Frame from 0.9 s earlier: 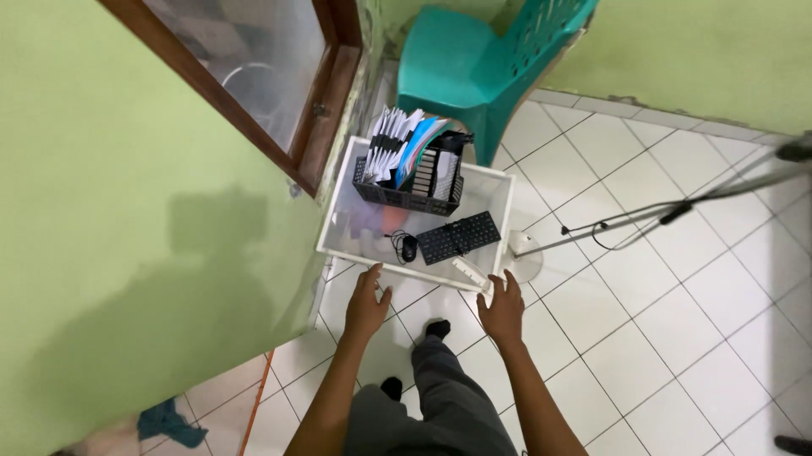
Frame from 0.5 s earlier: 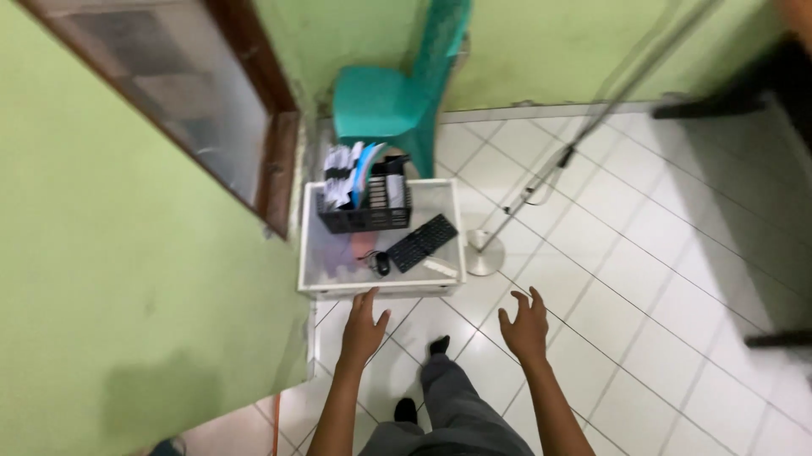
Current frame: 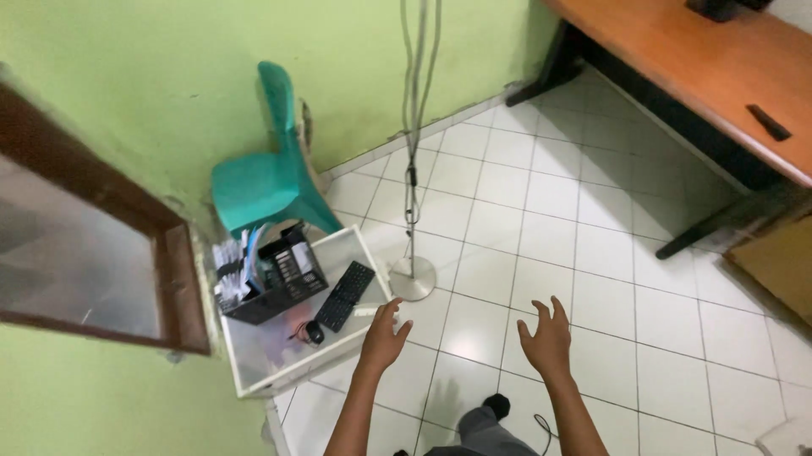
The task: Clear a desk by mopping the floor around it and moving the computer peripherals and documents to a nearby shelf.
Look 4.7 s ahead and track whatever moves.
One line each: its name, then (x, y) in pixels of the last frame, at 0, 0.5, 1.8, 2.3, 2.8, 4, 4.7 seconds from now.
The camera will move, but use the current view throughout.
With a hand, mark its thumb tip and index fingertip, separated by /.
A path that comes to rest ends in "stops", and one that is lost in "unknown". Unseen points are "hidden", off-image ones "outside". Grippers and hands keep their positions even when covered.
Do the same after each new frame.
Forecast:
black computer monitor: (721, 6) (721, 6) (721, 6) (721, 6) (721, 6) (721, 11) (722, 38)
left hand: (411, 322)/(402, 298) (527, 244)/(519, 222) (608, 72)/(603, 64) (637, 28)/(629, 25) outside outside outside
right hand: (519, 322)/(536, 302) (622, 280)/(646, 265) (709, 114)/(733, 105) (737, 57)/(755, 52) (757, 15)/(764, 21) outside/(768, 3) (790, 16)/(771, 33)

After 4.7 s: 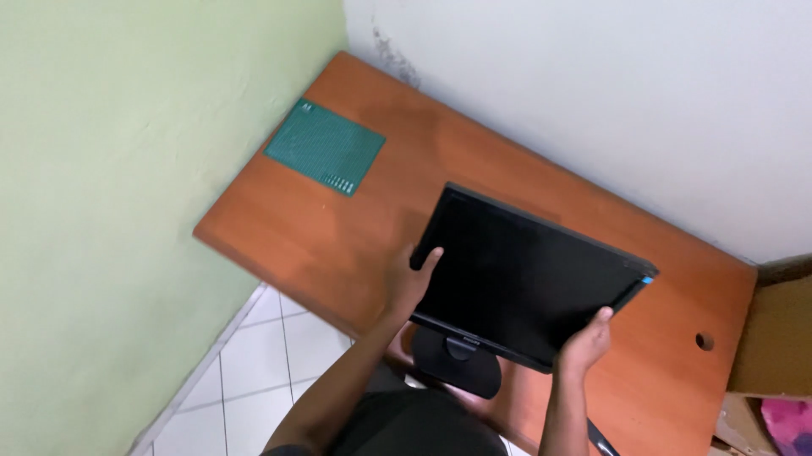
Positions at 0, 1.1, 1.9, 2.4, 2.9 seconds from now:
black computer monitor: (518, 285) outside outside outside outside
left hand: (441, 250)/(424, 256) outside outside outside outside
right hand: (609, 311)/(585, 307) outside outside outside outside

